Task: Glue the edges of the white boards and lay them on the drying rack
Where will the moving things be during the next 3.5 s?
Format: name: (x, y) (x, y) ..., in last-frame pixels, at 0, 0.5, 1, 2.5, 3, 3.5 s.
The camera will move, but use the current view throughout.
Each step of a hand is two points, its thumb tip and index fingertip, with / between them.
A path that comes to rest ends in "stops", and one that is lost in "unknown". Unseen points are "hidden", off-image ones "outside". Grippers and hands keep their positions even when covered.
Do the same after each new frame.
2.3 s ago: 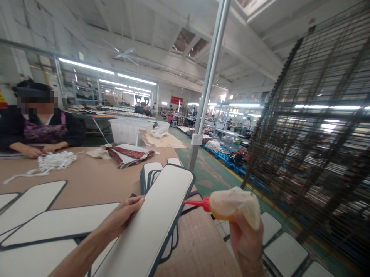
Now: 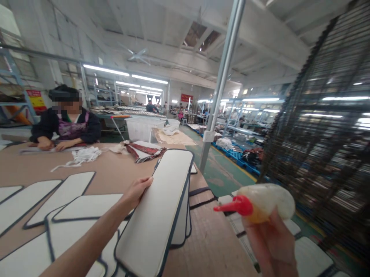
glue bottle with red nozzle: (260, 203) (282, 191) (277, 200) hidden hidden (333, 265)
white board with dark edging: (157, 209) hidden hidden (197, 201) (214, 203) (255, 226)
right hand: (272, 203)/(262, 190) (298, 193)/(288, 167) (292, 205)/(282, 177) unknown

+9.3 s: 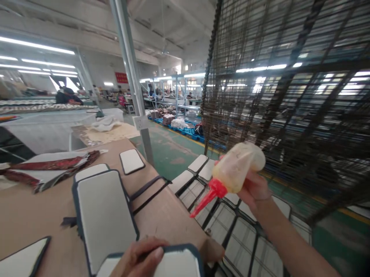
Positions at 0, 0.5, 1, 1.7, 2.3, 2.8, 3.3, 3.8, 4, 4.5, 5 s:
glue bottle with red nozzle: (234, 169) (254, 177) (245, 183) (247, 185) (236, 184) (232, 186) (232, 189) (231, 187) (229, 183) (214, 169) (202, 176)
white board with dark edging: (124, 230) (147, 245) (145, 258) (119, 260) (111, 269) (114, 262) (111, 257) (118, 242) (127, 227) (145, 218) (132, 228)
right hand: (246, 167)/(232, 155) (267, 177)/(247, 159) (256, 182)/(233, 165) (257, 185)/(242, 158) (243, 186)/(232, 164) (239, 187)/(229, 167) (239, 188)/(224, 164) (235, 190)/(235, 166) (234, 184)/(238, 167) (218, 170)/(224, 156) (207, 176)/(208, 164)

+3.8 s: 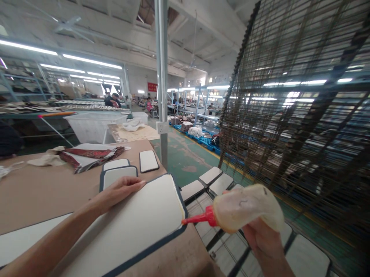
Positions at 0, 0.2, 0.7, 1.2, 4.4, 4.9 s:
glue bottle with red nozzle: (243, 208) (241, 203) (226, 184) (213, 189) (180, 205) (186, 210)
white board with dark edging: (127, 232) (136, 221) (152, 217) (140, 223) (160, 180) (160, 186)
left hand: (147, 183)/(143, 193) (143, 180)/(144, 191) (147, 191)/(149, 197) (139, 192)/(140, 199) unknown
right hand: (247, 212)/(250, 185) (247, 205)/(253, 187) (230, 185)/(238, 172) (218, 189)/(220, 177) (187, 204)/(184, 199) (196, 209)/(191, 202)

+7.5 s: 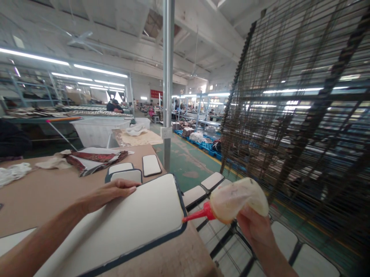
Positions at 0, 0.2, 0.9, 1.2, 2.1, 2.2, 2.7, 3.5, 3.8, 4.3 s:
glue bottle with red nozzle: (235, 200) (236, 199) (227, 194) (222, 193) (201, 197) (200, 198) (193, 205) (197, 177) (208, 186) (250, 203)
white board with dark edging: (121, 229) (131, 220) (153, 210) (156, 210) (141, 217) (141, 218) (142, 212) (158, 208) (169, 201) (199, 215)
left hand: (139, 189)/(147, 190) (137, 187)/(146, 188) (149, 191)/(155, 189) (150, 190)/(155, 190) (147, 186)/(149, 186) (147, 185)/(148, 186) (147, 179)/(147, 180) (157, 181)/(159, 179) (167, 185)/(172, 178) (199, 197)/(200, 186)
right hand: (241, 202)/(239, 182) (241, 200)/(245, 183) (230, 195)/(238, 186) (225, 193)/(233, 183) (205, 196)/(209, 186) (204, 197)/(209, 186) (196, 203)/(202, 191) (200, 177)/(207, 172) (208, 189)/(218, 183) (253, 211)/(263, 203)

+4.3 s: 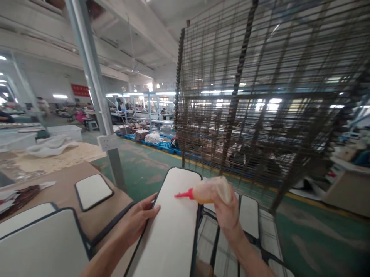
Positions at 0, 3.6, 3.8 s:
white board with dark edging: (169, 226) (272, 230) (272, 230)
left hand: (164, 208)/(164, 193) (275, 225)/(270, 221) (270, 235)/(265, 229)

